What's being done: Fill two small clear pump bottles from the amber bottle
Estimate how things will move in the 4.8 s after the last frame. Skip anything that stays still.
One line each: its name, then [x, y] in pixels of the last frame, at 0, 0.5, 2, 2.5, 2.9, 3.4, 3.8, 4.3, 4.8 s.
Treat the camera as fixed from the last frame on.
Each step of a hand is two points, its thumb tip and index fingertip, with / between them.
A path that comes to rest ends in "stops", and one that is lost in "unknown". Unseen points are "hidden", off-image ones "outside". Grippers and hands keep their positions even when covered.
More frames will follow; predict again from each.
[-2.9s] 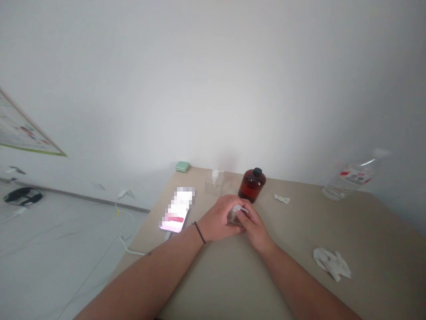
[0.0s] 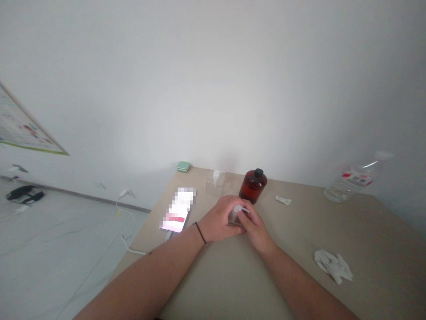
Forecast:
left hand: [243, 229]/[247, 205] [244, 230]/[247, 205] [243, 230]/[247, 204] [243, 229]/[247, 204] [242, 229]/[247, 205] [244, 230]/[247, 204] [244, 231]/[246, 205] [243, 231]/[235, 190] [244, 234]/[232, 191]
right hand: [238, 210]/[235, 204] [238, 210]/[235, 204] [236, 213]/[235, 204] [238, 211]/[235, 204] [237, 211]/[235, 204] [239, 210]/[235, 203] [240, 210]/[236, 203] [238, 209]/[233, 201] [239, 204]/[241, 197]

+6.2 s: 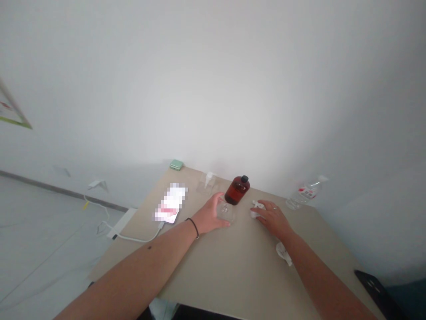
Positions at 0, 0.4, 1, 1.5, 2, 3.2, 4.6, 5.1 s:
amber bottle: [237, 190] [237, 190] [237, 190] [237, 190] [236, 191] [233, 240] [226, 236] [225, 236]
black screw cap: [244, 179] [244, 179] [244, 179] [244, 179] [245, 177] [250, 222] hidden hidden
left hand: [230, 226]/[223, 194] [230, 226]/[223, 193] [228, 225]/[222, 193] [227, 225]/[222, 193] [230, 225]/[220, 192] [219, 214]/[219, 194] [241, 256]/[232, 224] [242, 258]/[233, 223]
right hand: [258, 214]/[252, 209] [265, 215]/[252, 206] [242, 205]/[240, 199] [239, 202]/[233, 202] [241, 177]/[242, 176] [243, 221]/[245, 223] [229, 234]/[230, 211] [228, 230]/[228, 209]

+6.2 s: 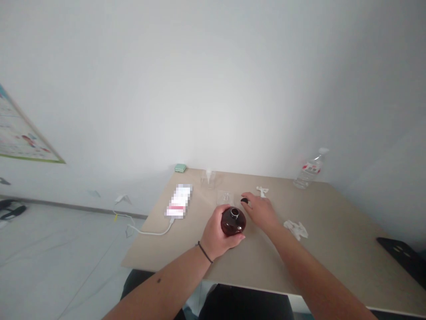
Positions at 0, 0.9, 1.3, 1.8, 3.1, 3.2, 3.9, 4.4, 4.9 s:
amber bottle: [233, 222] [233, 223] [233, 226] [248, 217] [247, 210] stops
black screw cap: [244, 201] [239, 193] stops
left hand: [243, 236]/[229, 207] [243, 246]/[227, 208] [219, 192]/[212, 181] [229, 208]/[222, 190] [227, 217]/[226, 197] stops
right hand: [244, 201]/[243, 197] [246, 204]/[240, 191] [237, 243]/[231, 206] [250, 222]/[248, 199] [246, 220]/[241, 197] stops

